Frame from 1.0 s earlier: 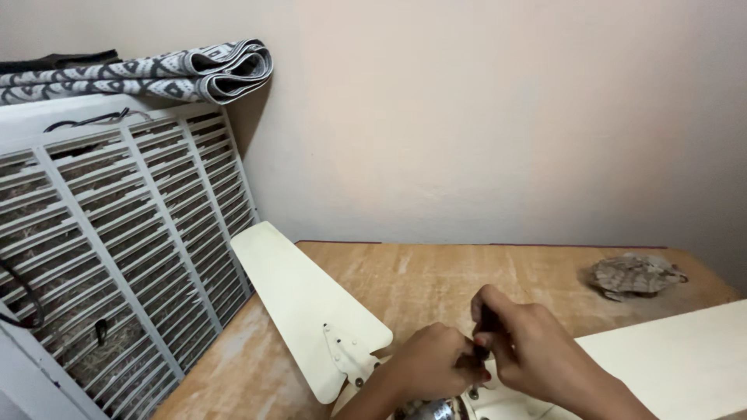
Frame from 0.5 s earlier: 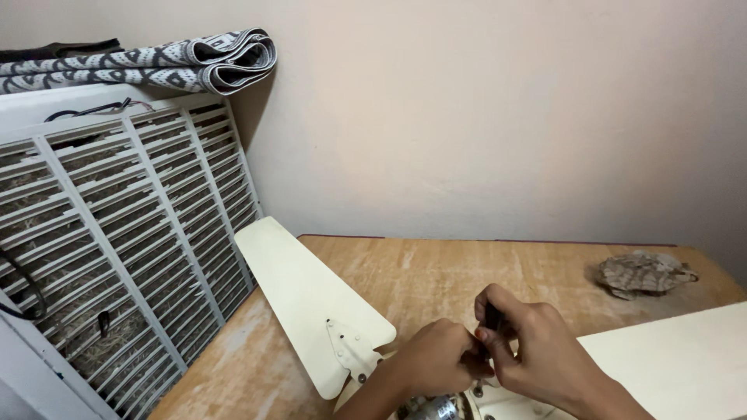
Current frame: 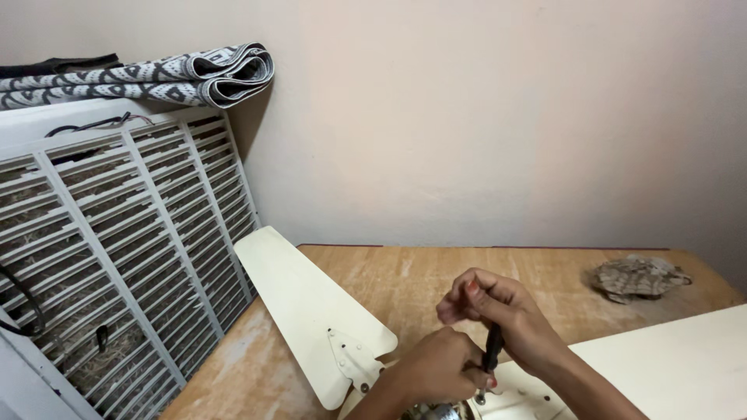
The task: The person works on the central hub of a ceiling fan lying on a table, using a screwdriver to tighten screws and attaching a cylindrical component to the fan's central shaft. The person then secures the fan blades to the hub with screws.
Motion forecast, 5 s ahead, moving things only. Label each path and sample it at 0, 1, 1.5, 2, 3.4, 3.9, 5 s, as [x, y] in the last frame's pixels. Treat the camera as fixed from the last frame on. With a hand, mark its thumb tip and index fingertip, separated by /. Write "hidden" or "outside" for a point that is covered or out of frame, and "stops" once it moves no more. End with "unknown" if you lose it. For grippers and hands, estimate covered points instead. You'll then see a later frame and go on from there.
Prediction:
black-handled screwdriver: [494, 346] [479, 345] [476, 339] [482, 345] [481, 340] stops
left hand: [483, 384]/[480, 383] [493, 379]/[477, 373] [484, 379]/[473, 374] [488, 382]/[470, 382] [488, 382]/[466, 381] [495, 367]/[471, 374] [479, 366]/[474, 369]
right hand: [470, 282]/[454, 302] [473, 265]/[460, 300] [460, 276]/[452, 308] [484, 334]/[474, 322] [460, 321]/[502, 318] [460, 297]/[488, 310] [469, 313]/[483, 303]

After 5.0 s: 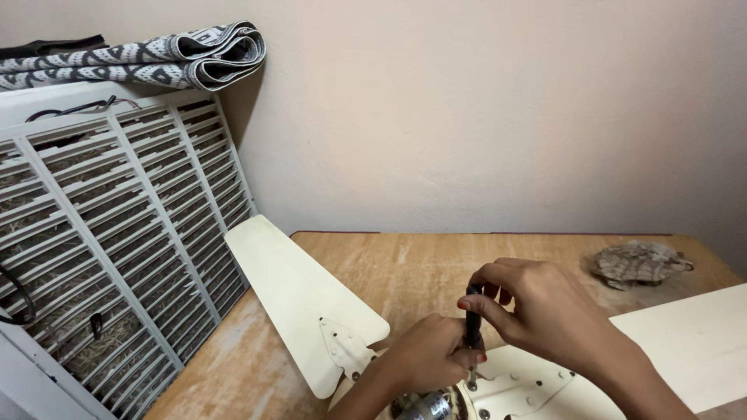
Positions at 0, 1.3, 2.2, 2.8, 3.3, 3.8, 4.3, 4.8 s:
black-handled screwdriver: [473, 327] [473, 332] [458, 327] [464, 324] [457, 320] [483, 334] [506, 373] [502, 376]
left hand: [472, 358]/[468, 360] [479, 369]/[457, 369] [466, 361]/[450, 362] [471, 362]/[455, 361] [464, 358]/[453, 354] [495, 383]/[471, 370] [488, 410]/[483, 383] [480, 410]/[479, 378]
right hand: [462, 305]/[477, 294] [476, 311]/[457, 303] [455, 305]/[460, 302] [467, 321]/[457, 292] [453, 314]/[454, 296] [471, 336]/[485, 322] [491, 379]/[507, 360] [489, 391]/[503, 369]

